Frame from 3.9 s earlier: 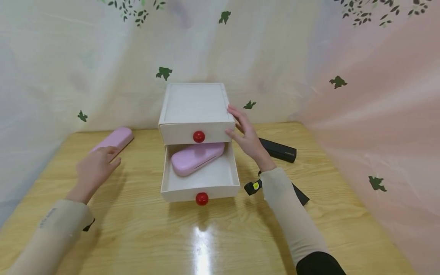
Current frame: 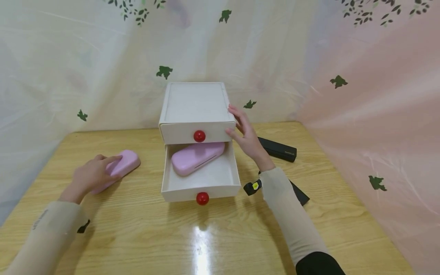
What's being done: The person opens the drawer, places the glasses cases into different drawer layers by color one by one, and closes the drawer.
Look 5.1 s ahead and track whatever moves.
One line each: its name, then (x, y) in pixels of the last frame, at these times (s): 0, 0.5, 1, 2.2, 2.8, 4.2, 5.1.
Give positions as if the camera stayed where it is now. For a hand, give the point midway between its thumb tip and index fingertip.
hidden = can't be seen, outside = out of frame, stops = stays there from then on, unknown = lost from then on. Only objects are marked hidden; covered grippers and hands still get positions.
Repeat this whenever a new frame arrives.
pink glasses case: (115, 170) (117, 160) (124, 161) (194, 159) (202, 167) (200, 168) (199, 170)
left hand: (122, 166) (123, 161) (129, 164) (201, 165) (211, 172) stops

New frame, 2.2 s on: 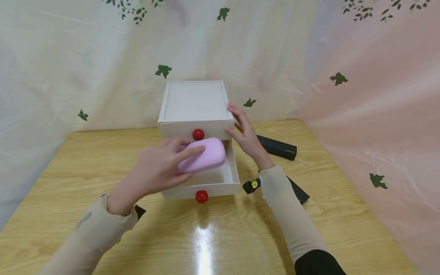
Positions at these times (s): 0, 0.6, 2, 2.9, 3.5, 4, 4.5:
pink glasses case: (192, 158) (201, 166) (199, 167) stops
left hand: (200, 163) (210, 170) (209, 170) (209, 173) (205, 167) (200, 175) (201, 186)

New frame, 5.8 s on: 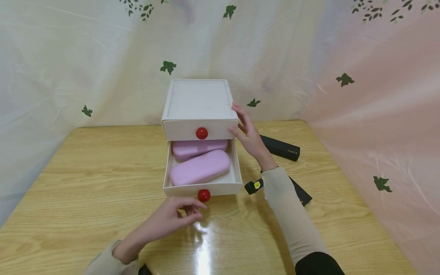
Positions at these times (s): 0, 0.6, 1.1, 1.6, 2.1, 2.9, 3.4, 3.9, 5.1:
white drawer with red knob: (203, 183) (203, 183) (203, 183) (203, 183) (203, 180) (203, 175) (202, 169) (202, 163) (201, 154)
left hand: (205, 215) (206, 212) (206, 207) (207, 203) (207, 201) (207, 195) (206, 187) (205, 180) (205, 165)

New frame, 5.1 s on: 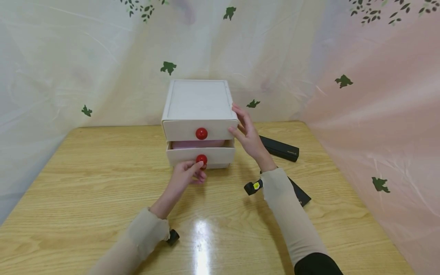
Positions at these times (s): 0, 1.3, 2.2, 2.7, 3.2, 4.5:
left hand: (204, 165) (204, 158) (204, 156) (203, 157) (194, 156) (171, 115)

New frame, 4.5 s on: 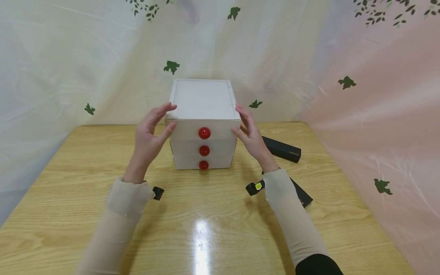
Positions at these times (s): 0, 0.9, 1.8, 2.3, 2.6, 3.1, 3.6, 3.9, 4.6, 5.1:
right hand: (235, 117) (235, 118) (236, 117) (240, 114) (243, 117) (248, 127) (240, 145) (232, 153) (221, 163) (215, 168)

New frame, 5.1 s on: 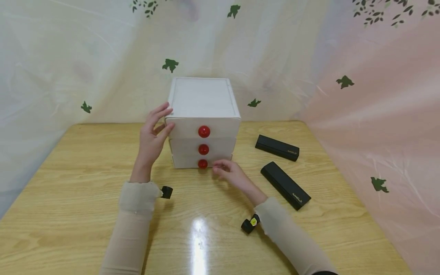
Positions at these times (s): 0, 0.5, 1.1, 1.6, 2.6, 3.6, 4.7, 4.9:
white drawer with red knob: (202, 161) (202, 161) (202, 161) (202, 162) (202, 162) (201, 164) (202, 168) (202, 170)
right hand: (214, 167) (210, 169) (206, 168) (203, 167) (202, 164) (201, 169) (202, 177) (202, 179)

